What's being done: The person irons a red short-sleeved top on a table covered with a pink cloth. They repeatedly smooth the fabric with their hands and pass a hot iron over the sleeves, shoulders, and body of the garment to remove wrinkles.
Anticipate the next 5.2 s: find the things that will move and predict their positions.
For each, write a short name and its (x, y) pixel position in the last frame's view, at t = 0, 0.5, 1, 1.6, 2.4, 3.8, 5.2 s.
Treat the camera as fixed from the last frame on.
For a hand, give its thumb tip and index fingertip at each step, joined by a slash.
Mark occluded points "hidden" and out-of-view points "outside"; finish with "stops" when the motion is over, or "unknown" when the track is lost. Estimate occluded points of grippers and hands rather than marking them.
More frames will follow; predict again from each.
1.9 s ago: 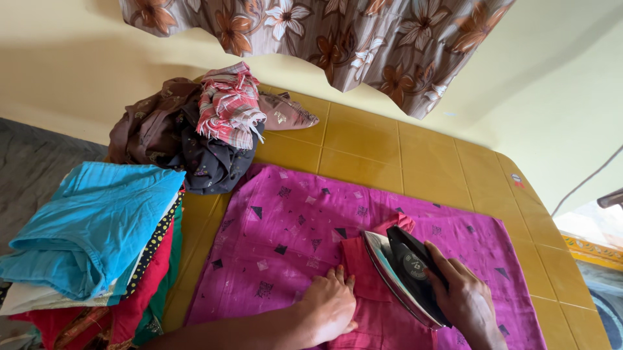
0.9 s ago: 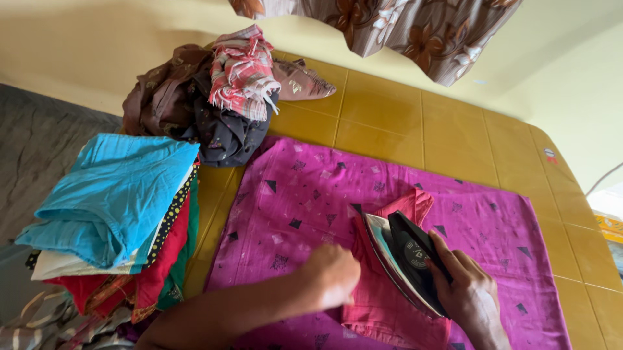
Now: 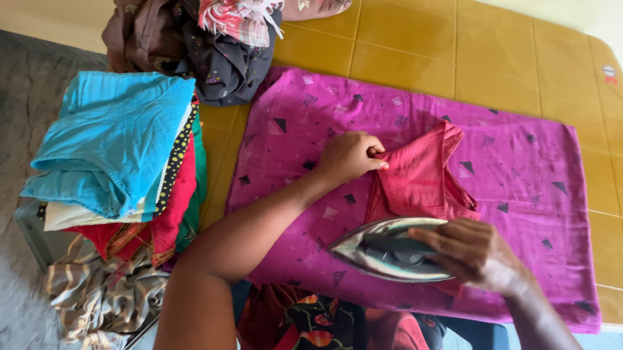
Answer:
black and silver clothes iron: (397, 250) (452, 218) (451, 193) (456, 176) (462, 163) (524, 174) (523, 172)
red short-sleeved top: (421, 199) (406, 217) (406, 217) (406, 217) (406, 217) (410, 206) (382, 183)
left hand: (385, 166)/(380, 151) (383, 234)/(369, 223) (391, 261)/(390, 233) (381, 263)/(387, 216) (375, 260)/(382, 217) (421, 182)/(410, 185) (414, 255)/(405, 213)
right hand: (432, 258)/(418, 227) (480, 226)/(501, 197) (478, 194)/(494, 164) (473, 176)/(488, 147) (482, 159)/(495, 128) (539, 172)/(560, 151) (542, 175)/(566, 157)

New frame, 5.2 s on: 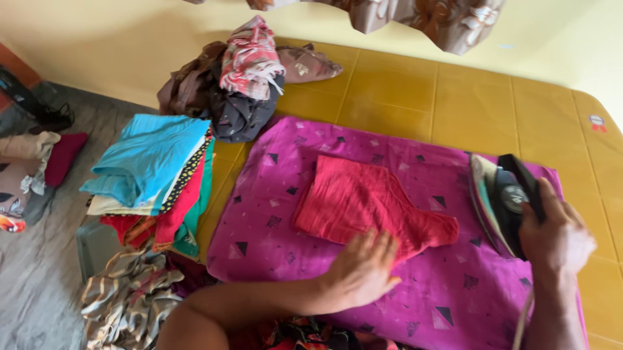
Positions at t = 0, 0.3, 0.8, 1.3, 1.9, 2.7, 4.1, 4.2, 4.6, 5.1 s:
black and silver clothes iron: (506, 204) (463, 185) (381, 195) (372, 211) (365, 183) (371, 178) (411, 215) (423, 208) (443, 197) (404, 215)
left hand: (396, 276)/(388, 236) (334, 253)/(327, 219) (315, 247)/(312, 223) (313, 240)/(308, 221) (312, 238)/(307, 216) (332, 222)/(319, 225) (335, 233)/(340, 166) (334, 233)/(339, 166) stops
right hand: (525, 207)/(544, 188) (494, 189)/(508, 167) (403, 191)/(398, 165) (402, 209)/(390, 183) (386, 180)/(381, 155) (390, 172)/(388, 148) (435, 218)/(440, 191) (449, 210)/(453, 184) (465, 202)/(478, 174) (427, 217)/(431, 191)

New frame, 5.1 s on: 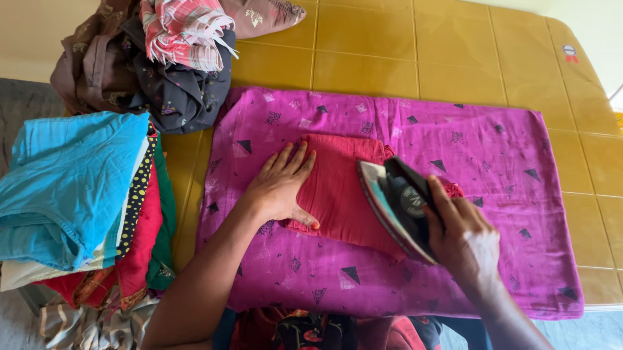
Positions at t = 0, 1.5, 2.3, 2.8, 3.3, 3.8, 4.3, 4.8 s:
black and silver clothes iron: (401, 206) (361, 202) (350, 194) (361, 165) (365, 201) (372, 218) (398, 220) (399, 187)
left hand: (315, 232)/(310, 150) (291, 232)/(302, 148) (303, 211)/(282, 136) (303, 211)/(284, 137) (301, 184)/(299, 134) (319, 195)/(323, 150) (304, 226)/(316, 154) (305, 228)/(317, 155)
right hand: (427, 205)/(431, 177) (390, 195)/(376, 168) (374, 184)/(363, 155) (381, 155)/(379, 125) (391, 193)/(378, 163) (402, 212)/(384, 181) (426, 218)/(424, 188) (426, 181)/(423, 152)

